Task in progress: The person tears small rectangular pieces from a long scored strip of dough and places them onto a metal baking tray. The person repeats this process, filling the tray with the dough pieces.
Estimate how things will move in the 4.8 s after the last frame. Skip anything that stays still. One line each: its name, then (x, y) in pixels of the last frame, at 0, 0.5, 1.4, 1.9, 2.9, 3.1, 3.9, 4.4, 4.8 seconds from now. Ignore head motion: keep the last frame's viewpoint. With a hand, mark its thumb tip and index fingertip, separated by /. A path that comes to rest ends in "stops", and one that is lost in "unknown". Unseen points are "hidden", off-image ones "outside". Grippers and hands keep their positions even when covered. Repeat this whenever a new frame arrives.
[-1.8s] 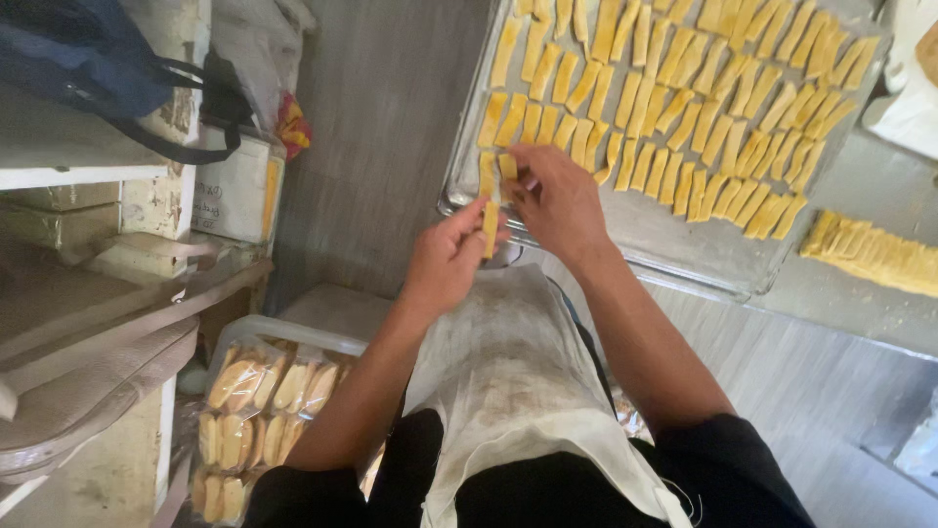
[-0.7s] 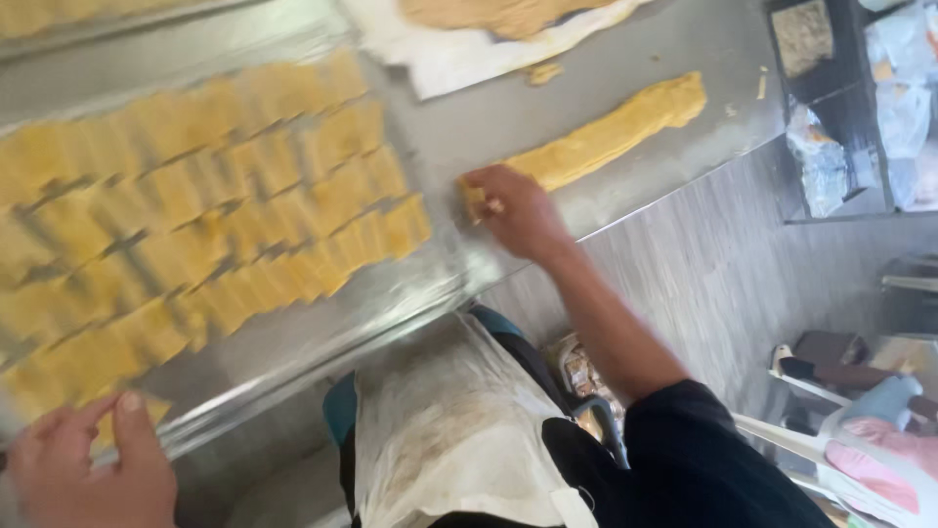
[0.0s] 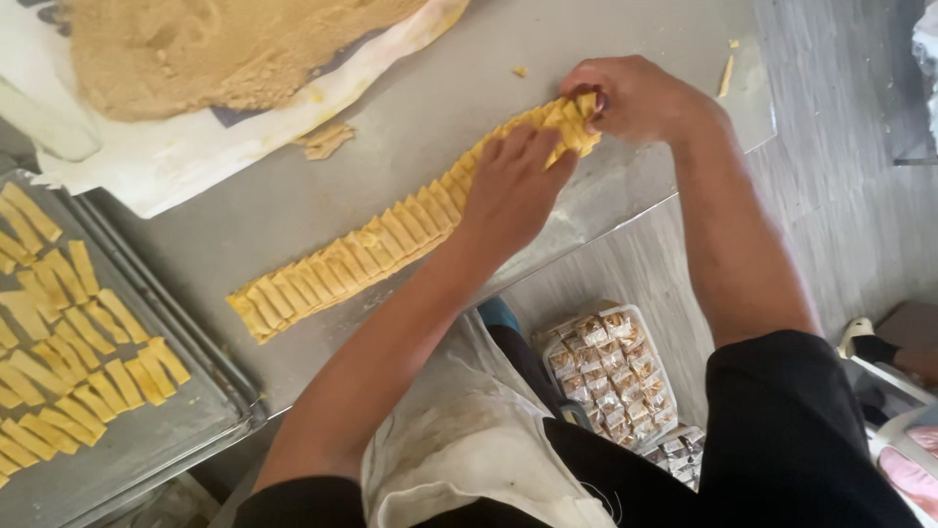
small bunch of dough pieces: (585, 111) (666, 181) (91, 490) outside (74, 495) (73, 506) (126, 474) (104, 462) hidden
left hand: (552, 179)/(567, 156) (595, 169)/(597, 136) (84, 502)/(78, 470) outside/(43, 508) (68, 509)/(69, 479) (67, 513)/(66, 485) (126, 490)/(125, 457) (82, 500)/(66, 480) (74, 499)/(65, 500)
right hand: (589, 123)/(565, 93) (659, 194)/(662, 158) (136, 479)/(108, 473) (11, 527)/outside (60, 475)/(15, 475) (59, 485)/(9, 485) (91, 470)/(68, 463) (105, 452)/(77, 452) (109, 451)/(97, 443)

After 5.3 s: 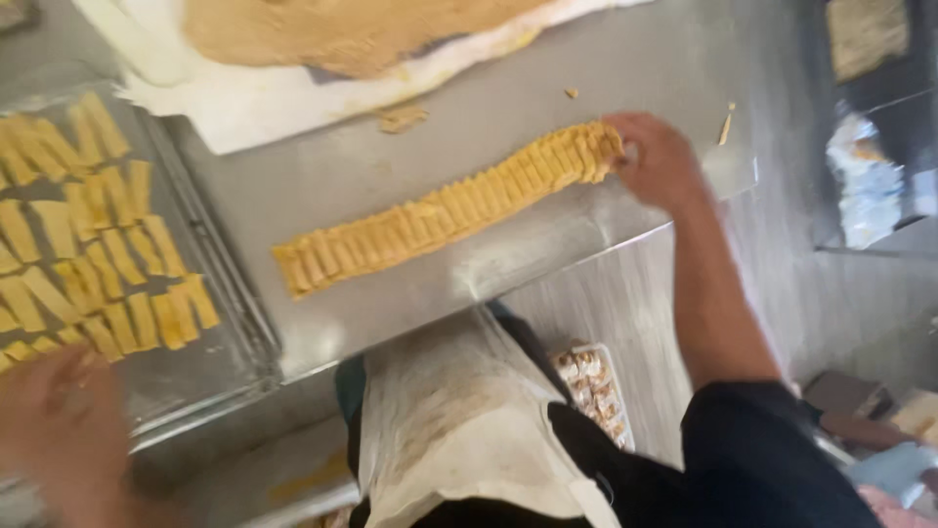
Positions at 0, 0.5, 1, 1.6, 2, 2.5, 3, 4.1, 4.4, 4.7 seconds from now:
small bunch of dough pieces: (604, 147) (615, 143) (609, 183) (214, 422) (146, 508) (151, 501) (165, 489) (225, 464) (205, 477) (230, 471)
left hand: (117, 364)/(103, 359) (616, 161)/(613, 153) (603, 186)/(601, 148) (226, 415)/(226, 389) (138, 518)/(142, 481) (147, 491)/(160, 461) (140, 510)/(150, 470) (193, 460)/(214, 434) (188, 489)/(188, 452) (227, 466)/(235, 438)
right hand: (606, 156)/(598, 118) (609, 157)/(602, 133) (615, 198)/(623, 167) (249, 445)/(241, 445) (130, 458)/(91, 461) (165, 503)/(135, 512) (138, 476)/(100, 475) (235, 464)/(219, 464) (161, 472)/(121, 477) (215, 471)/(185, 458)

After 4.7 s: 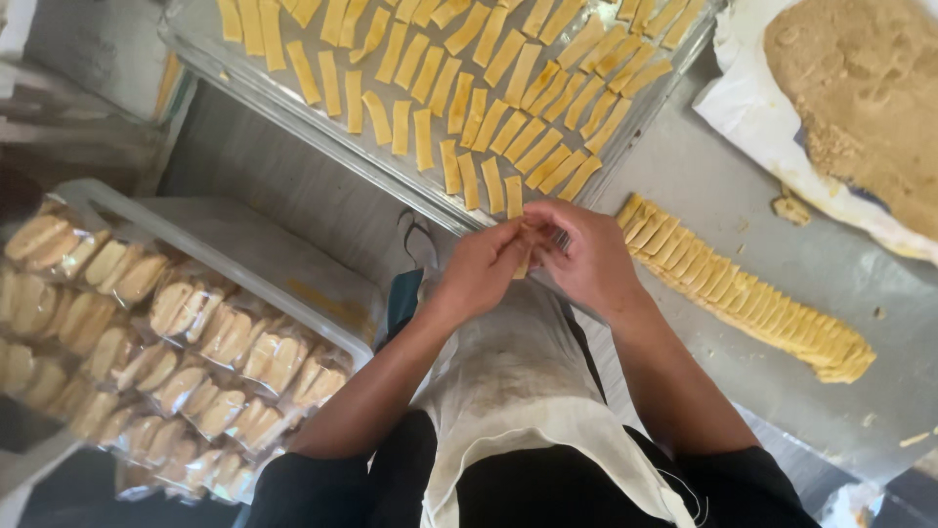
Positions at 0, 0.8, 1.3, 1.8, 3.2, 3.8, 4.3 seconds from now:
metal baking tray: (447, 81) (447, 81) (524, 56) (519, 56) outside hidden hidden
small bunch of dough pieces: (523, 249) (640, 254) hidden hidden hidden hidden hidden
left hand: (521, 243)/(535, 232) (625, 265)/(620, 260) (358, 69)/(340, 33) outside outside (655, 66)/(690, 39) (825, 289)/(833, 266)
right hand: (531, 240)/(529, 211) (648, 249)/(659, 236) (653, 239)/(667, 212) (632, 219)/(660, 198) outside (828, 184)/(827, 175) (911, 335)/(937, 305)

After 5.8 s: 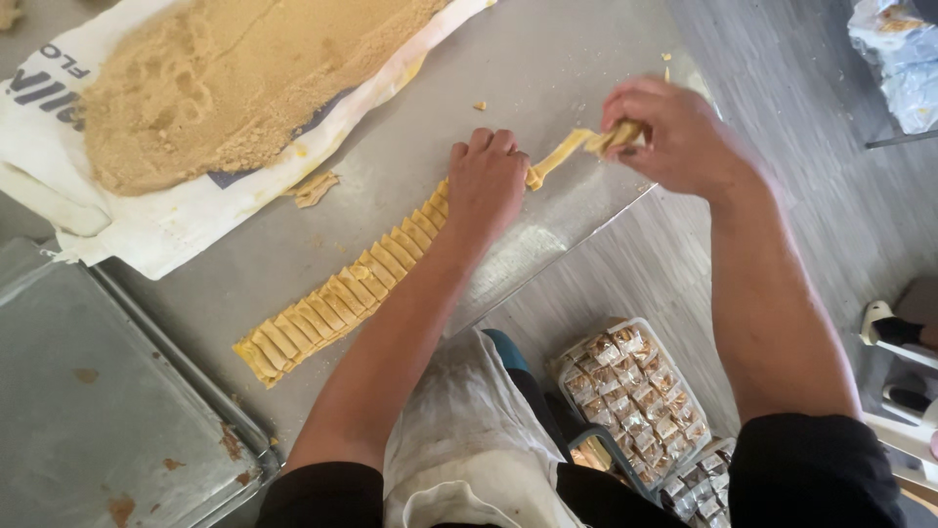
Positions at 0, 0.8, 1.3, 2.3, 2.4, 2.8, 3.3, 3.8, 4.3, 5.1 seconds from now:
small bunch of dough pieces: (616, 138) (191, 305) outside outside outside outside outside outside outside hidden
left hand: (517, 172)/(521, 169) (190, 325)/(208, 290) outside outside outside outside outside outside outside (29, 486)/(16, 462)
right hand: (605, 152)/(604, 124) (204, 307)/(187, 293) outside outside outside outside outside outside outside (307, 303)/(285, 280)

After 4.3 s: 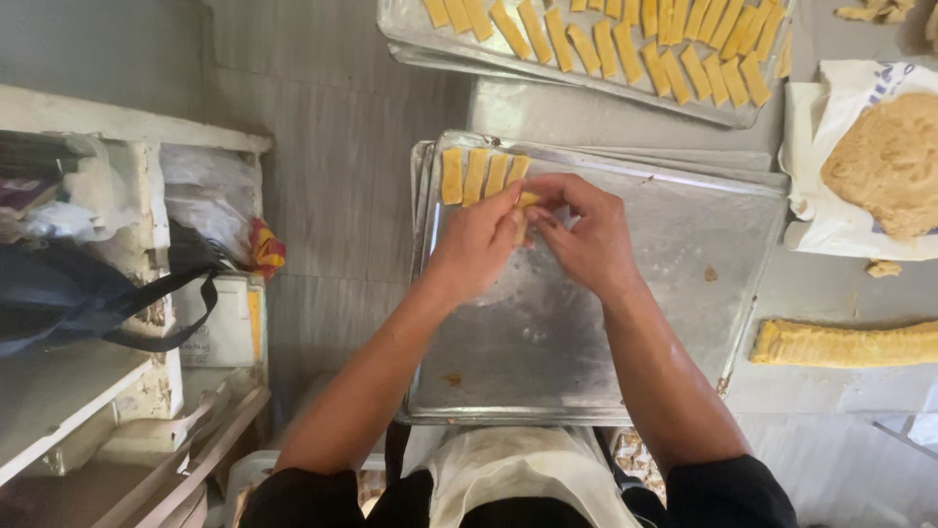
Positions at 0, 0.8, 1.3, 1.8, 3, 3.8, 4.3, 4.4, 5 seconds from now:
small bunch of dough pieces: hidden hidden outside outside (486, 250) (497, 218) (551, 191) hidden hidden
left hand: (515, 210)/(525, 179) (744, 257)/(752, 236) outside outside (486, 247)/(483, 230) (492, 212)/(496, 192) (532, 234)/(525, 206) (550, 227)/(547, 198) (882, 362)/(912, 348)
right hand: (536, 209)/(536, 183) (856, 297)/(867, 276) (934, 369)/outside outside (555, 218)/(562, 193) (548, 210)/(558, 186) (554, 191)/(567, 168) (582, 196)/(594, 169) outside

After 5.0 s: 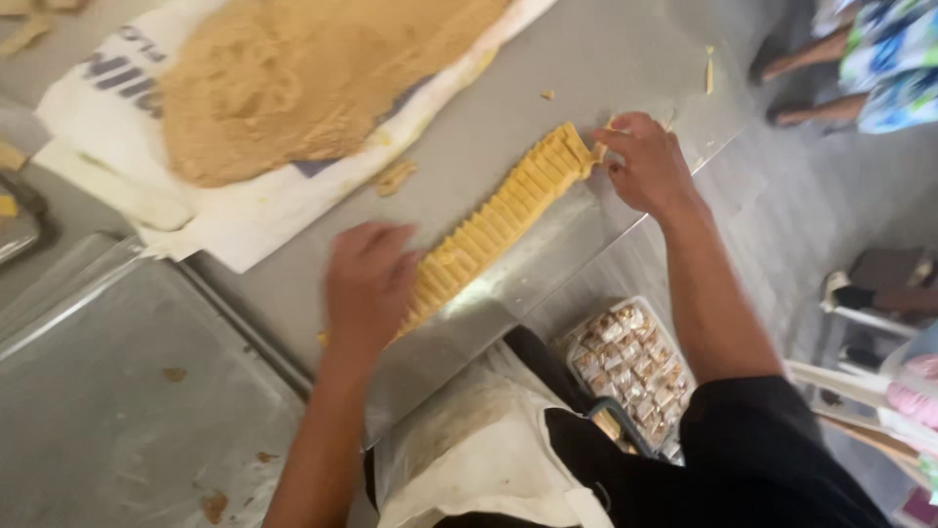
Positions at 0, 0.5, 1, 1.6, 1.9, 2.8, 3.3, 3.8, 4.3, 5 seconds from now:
yellow dough piece: (599, 147) (579, 148) (555, 150) (217, 389) (60, 448) (9, 452) stops
small bunch of dough pieces: hidden hidden hidden hidden hidden hidden (621, 158) (658, 179) (634, 191) (158, 436)
left hand: (411, 261)/(410, 232) (609, 166)/(604, 168) (549, 182)/(553, 186) (235, 417)/(238, 405) (79, 504)/(58, 492) (151, 392)/(135, 380) (601, 218)/(607, 192) (623, 181)/(622, 177) (645, 193)/(641, 167) (143, 453)/(145, 419)
right hand: (612, 168)/(592, 136) (631, 187)/(633, 171) (575, 206)/(575, 198) (246, 374)/(213, 353) (96, 434)/(52, 432) (464, 242)/(451, 219) (626, 175)/(604, 144) (663, 184)/(655, 178) (657, 197)/(661, 175) (223, 445)/(203, 433)

